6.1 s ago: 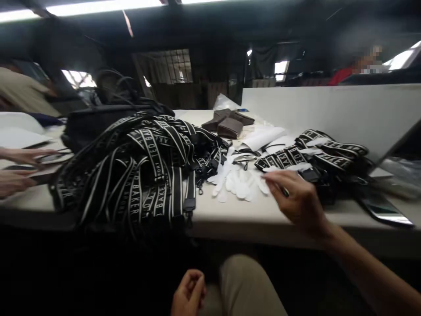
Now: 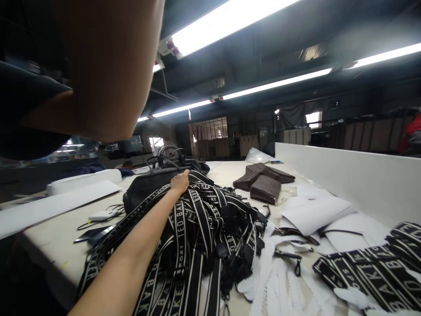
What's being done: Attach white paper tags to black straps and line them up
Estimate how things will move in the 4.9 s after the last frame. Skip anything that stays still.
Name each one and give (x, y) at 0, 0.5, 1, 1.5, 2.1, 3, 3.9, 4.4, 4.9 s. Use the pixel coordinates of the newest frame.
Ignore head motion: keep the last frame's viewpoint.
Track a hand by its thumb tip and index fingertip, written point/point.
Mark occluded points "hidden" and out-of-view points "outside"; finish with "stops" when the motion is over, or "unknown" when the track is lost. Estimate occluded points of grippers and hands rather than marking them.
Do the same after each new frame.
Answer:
black lettered strap: (185, 182) (151, 138) hidden hidden hidden outside (295, 303) (285, 284) (273, 284)
left hand: (191, 177)/(188, 174) (159, 96)/(164, 99) unknown

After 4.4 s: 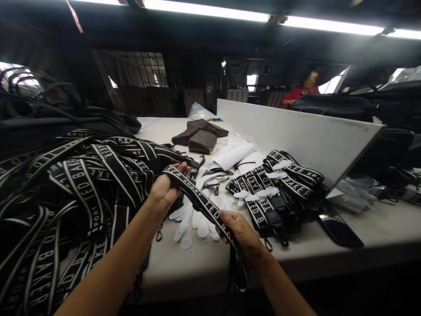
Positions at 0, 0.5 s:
black lettered strap: (201, 202) (192, 205)
left hand: (178, 170)/(176, 166) (168, 174)/(168, 165)
right hand: (220, 212)/(217, 227) (212, 219)/(214, 227)

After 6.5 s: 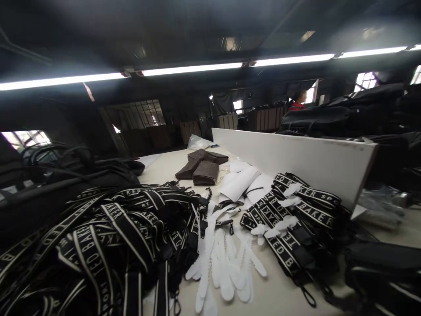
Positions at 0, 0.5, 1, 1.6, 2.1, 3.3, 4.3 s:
black lettered strap: hidden hidden hidden (175, 221) (181, 308) (190, 237) (226, 314)

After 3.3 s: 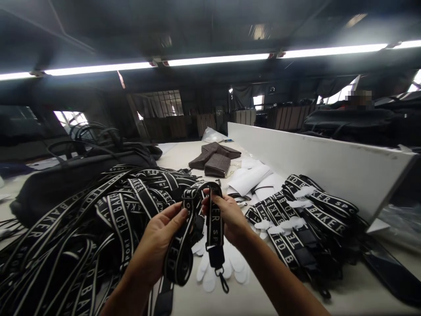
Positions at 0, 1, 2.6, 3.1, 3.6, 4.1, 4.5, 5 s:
black lettered strap: (197, 215) (221, 285) hidden (184, 206) (183, 212) (183, 212) (183, 213) (176, 211)
white paper tag: hidden hidden hidden hidden hidden hidden (209, 240) (227, 206)
right hand: (209, 190)/(206, 193) (211, 300)/(218, 259) (225, 237)/(223, 238) (211, 240)/(204, 240) (211, 250)/(208, 249) (211, 251)/(208, 249) (212, 252)/(210, 249) (227, 208)/(228, 207)

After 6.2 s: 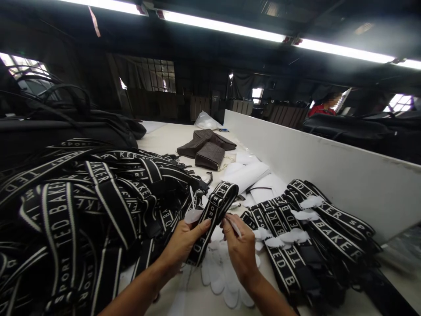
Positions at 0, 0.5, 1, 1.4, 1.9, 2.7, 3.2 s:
black lettered strap: (212, 219) (207, 220) (213, 218) (211, 236) (209, 244) (216, 249) (214, 248)
white paper tag: (200, 217) (207, 223) (208, 229) (210, 225) (208, 221) (214, 232) (211, 231)
left hand: (211, 220)/(212, 224) (207, 221)/(209, 212) (210, 229)/(209, 225) (206, 226)/(212, 231) (208, 229)/(210, 230) (211, 241)/(217, 238) (213, 233)/(209, 234)
right hand: (224, 221)/(220, 222) (211, 237)/(210, 230) (217, 231)/(208, 228) (213, 227)/(209, 228) (211, 227)/(210, 231) (215, 230)/(214, 233) (215, 231)/(213, 226)

